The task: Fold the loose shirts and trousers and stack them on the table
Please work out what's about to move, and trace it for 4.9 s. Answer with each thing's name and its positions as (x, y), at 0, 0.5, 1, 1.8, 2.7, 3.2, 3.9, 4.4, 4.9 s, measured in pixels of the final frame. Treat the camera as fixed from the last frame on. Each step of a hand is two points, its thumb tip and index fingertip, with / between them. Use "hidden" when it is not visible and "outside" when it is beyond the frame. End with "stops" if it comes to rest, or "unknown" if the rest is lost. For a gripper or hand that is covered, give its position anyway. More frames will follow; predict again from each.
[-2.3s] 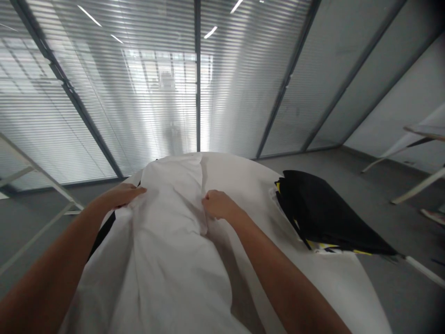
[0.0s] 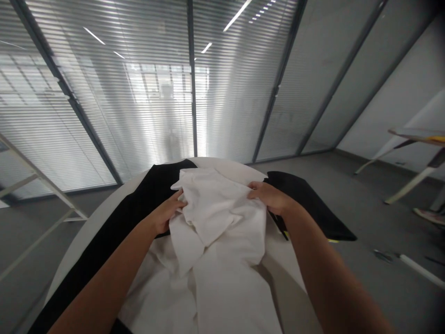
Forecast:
left hand: (190, 205)/(190, 189) (196, 201)/(191, 205) (194, 192)/(198, 185) (197, 189)/(202, 177) (200, 196)/(196, 186) (197, 191)/(195, 179) (195, 190)/(188, 178) (200, 228)/(193, 211) (195, 238)/(198, 220)
right hand: (250, 199)/(244, 192) (240, 207)/(248, 209) (225, 183)/(218, 175) (218, 177)/(218, 174) unknown

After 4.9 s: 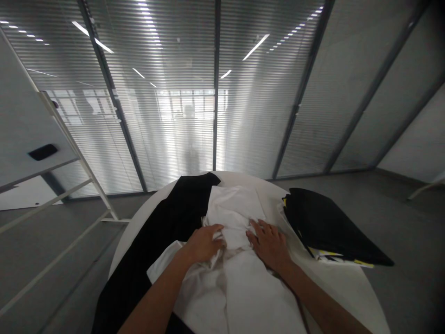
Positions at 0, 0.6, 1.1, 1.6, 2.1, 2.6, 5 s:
white garment: (232, 262) (241, 263) (241, 259) (252, 267) (253, 287) (256, 286) (244, 284)
left hand: (222, 242)/(224, 227) (218, 239)/(209, 223) (218, 259)/(223, 248) (226, 309)/(224, 272) (215, 232)/(209, 242) unknown
right hand: (250, 233)/(251, 221) (260, 233)/(258, 225) (258, 269)/(251, 245) (290, 264)/(276, 261) (278, 273)/(280, 284) (281, 279)/(275, 283) (267, 268)/(270, 253)

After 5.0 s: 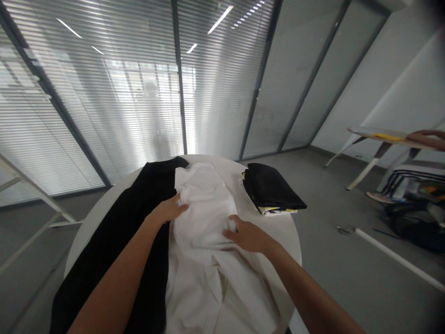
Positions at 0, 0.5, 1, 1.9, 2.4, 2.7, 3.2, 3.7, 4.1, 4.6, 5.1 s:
white garment: (210, 246) (210, 239) (204, 235) (204, 224) (216, 230) (208, 241) (204, 239) (208, 234) (209, 231) (212, 224) (211, 215)
right hand: (227, 229)/(230, 218) (228, 210)/(226, 206) (212, 247)/(216, 240) (227, 191)/(231, 202) (238, 181)/(231, 190) (214, 202)/(213, 202) (213, 254)/(223, 212) (255, 231)/(255, 230) (266, 242)/(269, 239) (258, 234)/(257, 231) (244, 220)/(243, 216)

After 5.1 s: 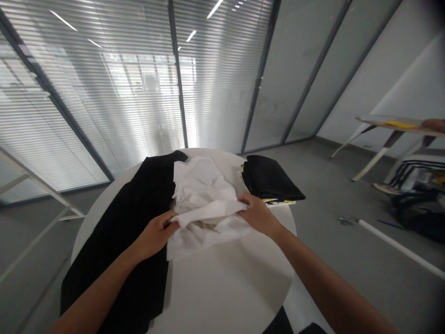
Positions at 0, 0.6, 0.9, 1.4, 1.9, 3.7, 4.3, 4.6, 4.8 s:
white garment: (207, 206) (208, 208) (208, 207) (207, 210) (206, 222) (206, 234) (207, 224) (205, 222) (204, 219)
left hand: (180, 223)/(182, 226) (178, 235)/(186, 234) (176, 246)/(183, 236) (172, 249)/(174, 250) (152, 262)/(154, 266) (187, 179)/(181, 183) (181, 174)/(179, 167) (184, 171)/(183, 169) (183, 172)/(183, 167)
right hand: (240, 210)/(239, 207) (243, 215)/(245, 212) (247, 223)/(244, 220) (251, 225)/(247, 221) (259, 240)/(263, 238) (217, 182)/(223, 188) (224, 175)/(222, 176) (218, 170)/(217, 169) (218, 175)/(217, 172)

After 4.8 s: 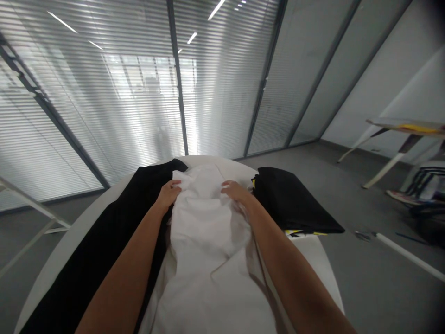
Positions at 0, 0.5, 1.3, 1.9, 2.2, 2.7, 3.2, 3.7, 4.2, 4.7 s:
left hand: (181, 189)/(181, 182) (183, 181)/(184, 187) (185, 180)/(183, 162) (175, 188)/(175, 184) (174, 191)/(167, 191) (181, 180)/(177, 178) (181, 176)/(179, 170) (177, 192)/(173, 197) (177, 189)/(183, 179) (180, 186)/(182, 176)
right hand: (223, 192)/(221, 187) (222, 184)/(226, 178) (218, 177)/(214, 176) (215, 180)/(215, 174) (215, 187)/(214, 179) (224, 175)/(231, 160) (235, 163)/(234, 156) (233, 181)/(233, 184) (218, 186)/(215, 179) (222, 181)/(220, 173)

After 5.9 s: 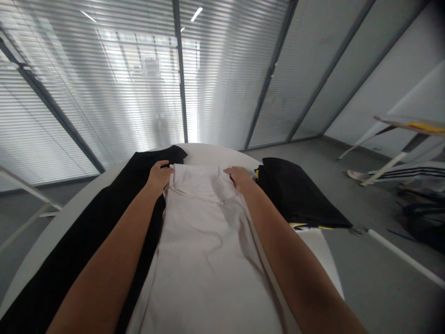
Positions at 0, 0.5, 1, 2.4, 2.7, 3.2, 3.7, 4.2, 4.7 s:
left hand: (174, 170)/(171, 162) (180, 176)/(173, 178) (176, 165)/(172, 162) unknown

